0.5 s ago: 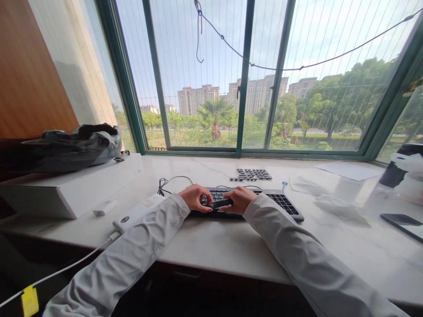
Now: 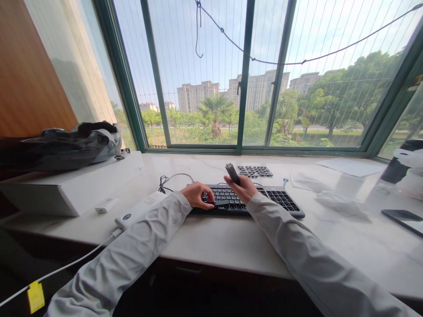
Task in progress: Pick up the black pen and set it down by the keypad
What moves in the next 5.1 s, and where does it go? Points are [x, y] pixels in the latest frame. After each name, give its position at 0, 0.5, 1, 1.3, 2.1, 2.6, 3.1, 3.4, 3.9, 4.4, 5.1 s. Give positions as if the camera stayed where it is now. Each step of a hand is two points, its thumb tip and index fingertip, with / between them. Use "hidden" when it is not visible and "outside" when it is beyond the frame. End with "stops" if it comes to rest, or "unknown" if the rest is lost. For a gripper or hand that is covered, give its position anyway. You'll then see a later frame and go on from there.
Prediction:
black pen-shaped keycap puller: [233, 174] [237, 175] [239, 174] [234, 177] [212, 203] [231, 178] [237, 174] [228, 177] [212, 197] [209, 202] [239, 178]
right hand: [223, 181]/[231, 190] [227, 174]/[232, 188] [229, 172]/[233, 186] [224, 175]/[229, 188] [208, 203]/[208, 204] [220, 179]/[224, 191] [226, 173]/[231, 186] [218, 179]/[223, 191] [207, 200]/[204, 197] [207, 205]/[207, 202] [227, 179]/[230, 191]

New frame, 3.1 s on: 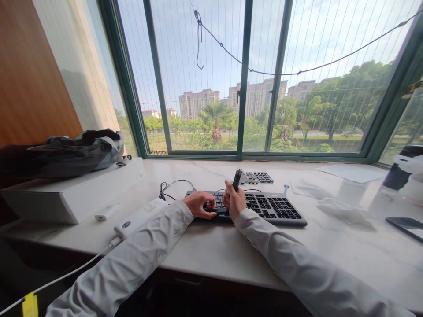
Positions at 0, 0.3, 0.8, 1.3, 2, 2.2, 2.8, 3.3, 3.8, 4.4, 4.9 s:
black pen-shaped keycap puller: [237, 180] [228, 184] [212, 204] [210, 209] [239, 184] [244, 180] [214, 200] [210, 213] [208, 218] [207, 226] [246, 178]
right hand: [226, 180]/[231, 192] [218, 186]/[223, 198] [208, 207]/[204, 204] [207, 212]/[207, 209] [227, 185]/[231, 197] [232, 180]/[237, 191] [208, 203]/[211, 209] [206, 211]/[209, 214] [207, 216]/[206, 213] [207, 218]/[211, 220] [234, 176]/[238, 188]

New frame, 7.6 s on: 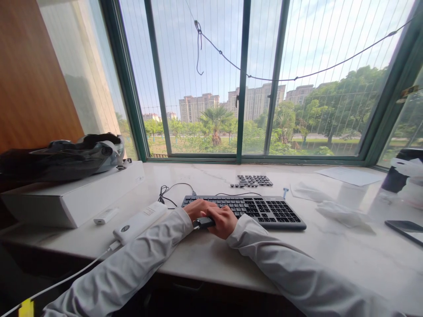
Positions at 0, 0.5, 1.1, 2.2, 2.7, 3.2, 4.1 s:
black pen-shaped keycap puller: [205, 223] [226, 205] [225, 189] [226, 200] [227, 189] stops
long black spacebar keycap: hidden [212, 206] [214, 195] [205, 199] [213, 196] stops
left hand: [213, 217]/[210, 218] [217, 208]/[210, 209] [214, 202]/[212, 199] [211, 213]/[205, 207] [212, 206]/[218, 197] [212, 200]/[212, 196] [210, 200]/[212, 197]
right hand: [202, 218]/[207, 220] [215, 200]/[219, 207] [219, 194]/[225, 196] [224, 214]/[226, 210] [219, 199]/[222, 197] stops

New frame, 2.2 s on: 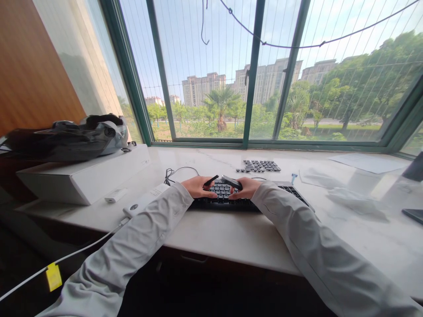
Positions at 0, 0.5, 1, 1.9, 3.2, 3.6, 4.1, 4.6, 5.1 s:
black pen-shaped keycap puller: [232, 183] [233, 172] [230, 176] [230, 173] [255, 171] [255, 171] [254, 170] [252, 170] [249, 167]
long black spacebar keycap: [211, 181] [219, 179] [218, 180] [219, 179] [233, 170] [233, 169] [231, 169] [226, 170] [226, 170]
left hand: [217, 195]/[210, 190] [217, 188]/[223, 180] [217, 183]/[218, 179] [216, 183]/[217, 180] [225, 171]/[223, 170] [224, 171]/[223, 170] [224, 170]/[223, 169] [217, 168]/[217, 165] [204, 198]/[205, 194]
right hand: [230, 196]/[232, 193] [225, 182]/[227, 180] [228, 185]/[230, 181] [227, 183]/[229, 179] [263, 179]/[259, 175] [263, 180]/[260, 177] unknown

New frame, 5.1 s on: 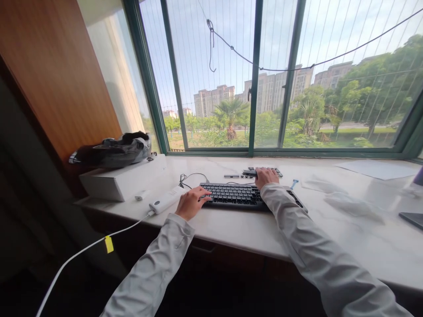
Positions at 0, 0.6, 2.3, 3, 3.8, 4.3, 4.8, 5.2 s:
black pen-shaped keycap puller: [251, 173] [258, 166] [217, 175] [212, 177] [209, 185] [224, 179] [249, 178] [254, 177]
left hand: [210, 198]/[211, 195] [210, 201]/[212, 198] [207, 199]/[209, 199] [205, 197]/[208, 198] [208, 199]/[208, 197] [202, 193]/[203, 190] [202, 193]/[204, 190] [200, 190]/[203, 187]
right hand: [256, 177]/[256, 174] [252, 167]/[254, 169] [208, 176]/[212, 183] [205, 177]/[208, 188] [199, 186]/[206, 196] [215, 175]/[221, 187] [248, 178]/[249, 175] [255, 179]/[257, 182]

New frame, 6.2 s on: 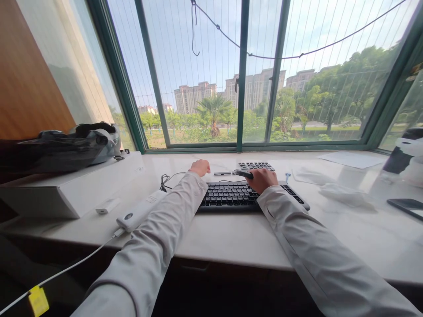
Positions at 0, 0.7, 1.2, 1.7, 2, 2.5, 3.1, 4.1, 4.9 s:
black pen-shaped keycap puller: [245, 173] [246, 174] [246, 174] [246, 174] [246, 173] [245, 173] [246, 173] [252, 171] [219, 172]
left hand: [210, 173]/[209, 172] [212, 175]/[212, 174] [212, 175]/[212, 173] [212, 175]/[212, 174] [207, 171]/[206, 170] [196, 169]/[193, 166] unknown
right hand: [248, 176]/[250, 179] [248, 176]/[251, 179] [249, 176]/[251, 179] [249, 175]/[251, 179] [249, 175]/[251, 178] [249, 175]/[250, 179] [249, 175]/[251, 177] [249, 172]/[251, 176] [207, 169]/[212, 181]

